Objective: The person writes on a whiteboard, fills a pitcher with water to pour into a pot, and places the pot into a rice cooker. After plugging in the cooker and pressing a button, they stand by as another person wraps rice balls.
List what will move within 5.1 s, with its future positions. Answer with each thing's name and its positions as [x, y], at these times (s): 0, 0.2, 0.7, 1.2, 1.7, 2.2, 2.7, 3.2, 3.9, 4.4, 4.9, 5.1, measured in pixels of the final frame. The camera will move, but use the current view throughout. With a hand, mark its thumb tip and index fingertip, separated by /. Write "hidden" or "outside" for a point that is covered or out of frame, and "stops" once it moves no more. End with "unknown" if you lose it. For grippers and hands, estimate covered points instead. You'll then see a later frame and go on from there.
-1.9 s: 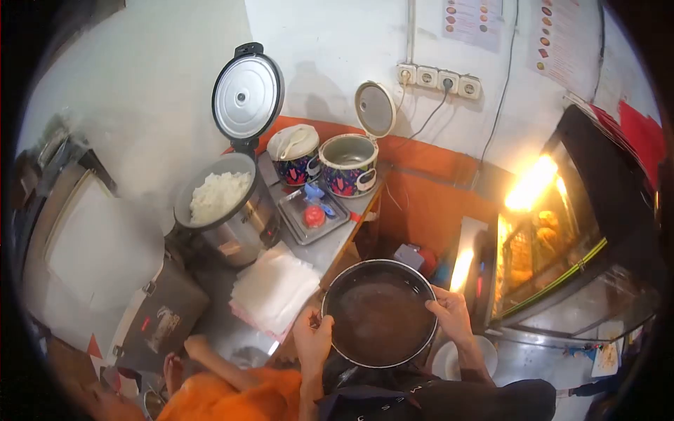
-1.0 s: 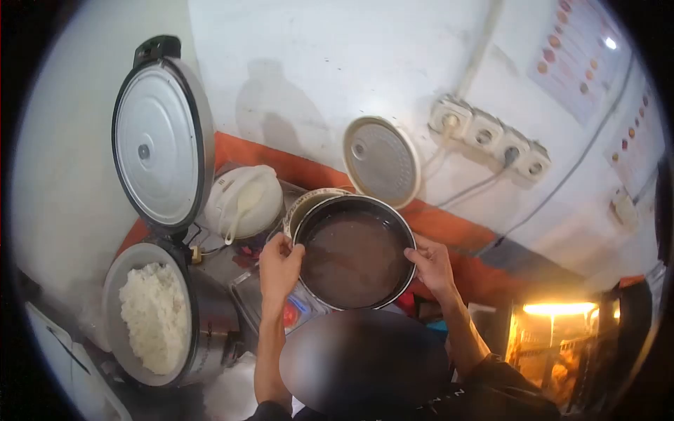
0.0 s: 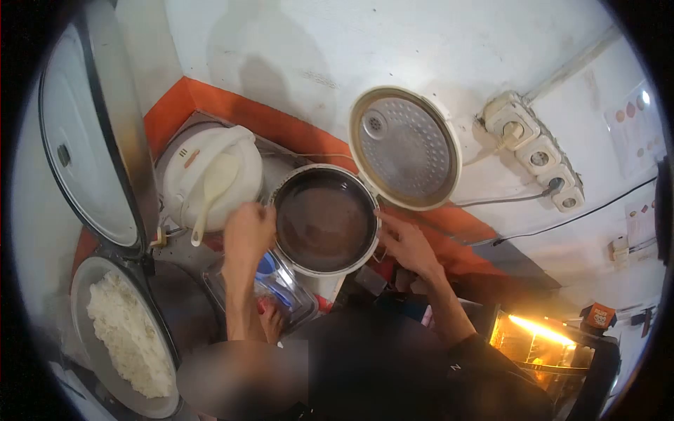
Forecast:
white hinged rice cooker lid: [405, 148] [405, 148] [338, 208] [338, 218] [323, 215] stops
gray power plug with cord: hidden hidden hidden hidden hidden [444, 222] [484, 245] [519, 253] [567, 206] [564, 200] stops
left hand: [271, 207]/[263, 216] [274, 190]/[265, 199] [334, 223]/[313, 214] [390, 219]/[383, 205] [384, 224]/[376, 213] [393, 236]/[386, 228] [471, 290]/[468, 280] [478, 302]/[484, 290] [417, 282]/[412, 270] [415, 290]/[410, 278] [365, 329]/[357, 319] [356, 341]/[346, 332]
right hand: [383, 232]/[378, 216] [450, 215]/[458, 188] [374, 266]/[371, 243] [395, 247]/[395, 237] [370, 198]/[363, 196] [439, 276]/[426, 278] [483, 282]/[477, 271] [521, 265]/[524, 259] [565, 218]/[568, 219] [571, 220]/[572, 221] [379, 258]/[379, 253] [357, 267]/[362, 256]

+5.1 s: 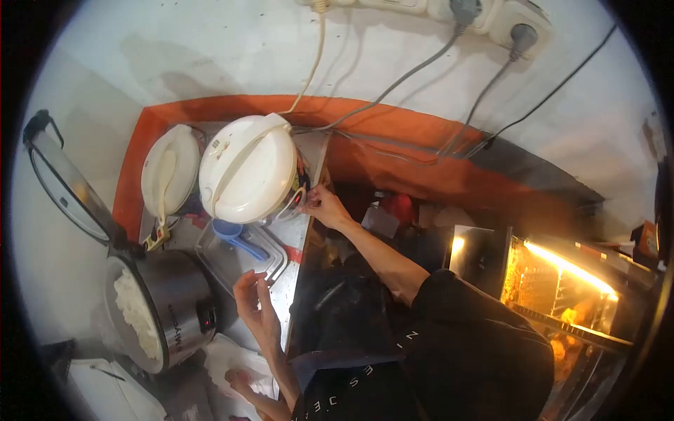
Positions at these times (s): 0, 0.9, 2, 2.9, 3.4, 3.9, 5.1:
left hand: [261, 283]/[253, 273] [312, 285]/[307, 279] [276, 339]/[274, 337] [301, 351]/[299, 350] [287, 384]/[288, 378] outside outside
right hand: [299, 209]/[310, 196] [349, 249]/[352, 246] [300, 293]/[294, 287] [306, 308]/[299, 302] [306, 300]/[299, 294] stops

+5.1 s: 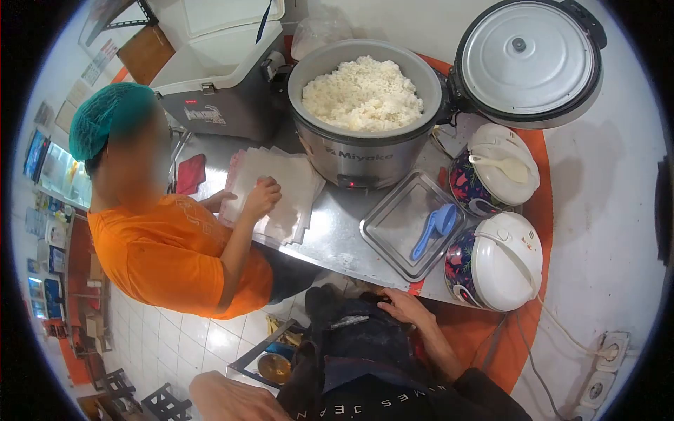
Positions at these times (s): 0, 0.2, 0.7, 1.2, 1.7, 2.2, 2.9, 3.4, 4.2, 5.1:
right hand: [380, 305]/[383, 294] [379, 303]/[382, 292] [377, 303]/[378, 292] [374, 304]/[377, 293] [367, 304]/[370, 292] [365, 304]/[368, 293] [359, 304]/[363, 293] [359, 305]/[362, 295] [366, 308]/[370, 298] [372, 310]/[374, 300]

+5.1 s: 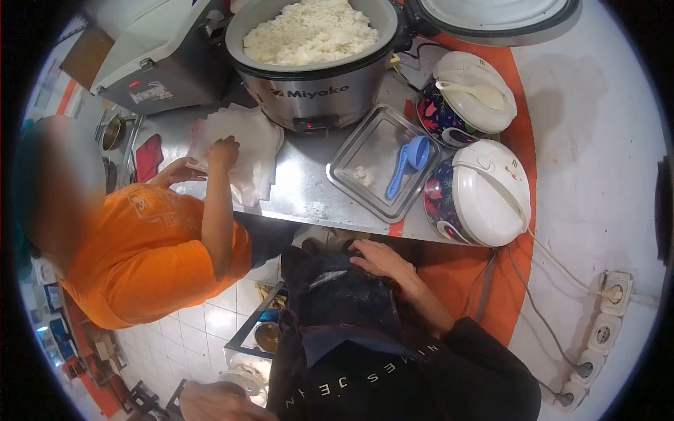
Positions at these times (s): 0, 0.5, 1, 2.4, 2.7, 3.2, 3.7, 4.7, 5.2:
right hand: [353, 260]/[354, 248] [353, 259]/[353, 247] [350, 256]/[350, 244] [352, 255]/[352, 242] [353, 255]/[352, 243] [353, 255]/[352, 244] [353, 250]/[353, 239] [353, 251]/[354, 240] [317, 244]/[315, 229]

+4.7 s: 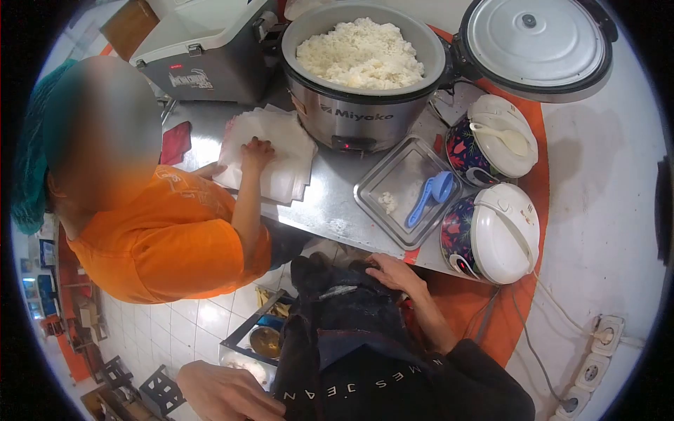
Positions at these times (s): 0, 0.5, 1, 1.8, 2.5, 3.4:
left hand: outside outside outside outside [263, 342]/[261, 340] [256, 296]/[255, 294]
right hand: [369, 271]/[371, 261] [341, 260]/[340, 245] [365, 273]/[365, 262] [367, 270]/[366, 259] [365, 268]/[363, 257] [330, 282]/[335, 269]

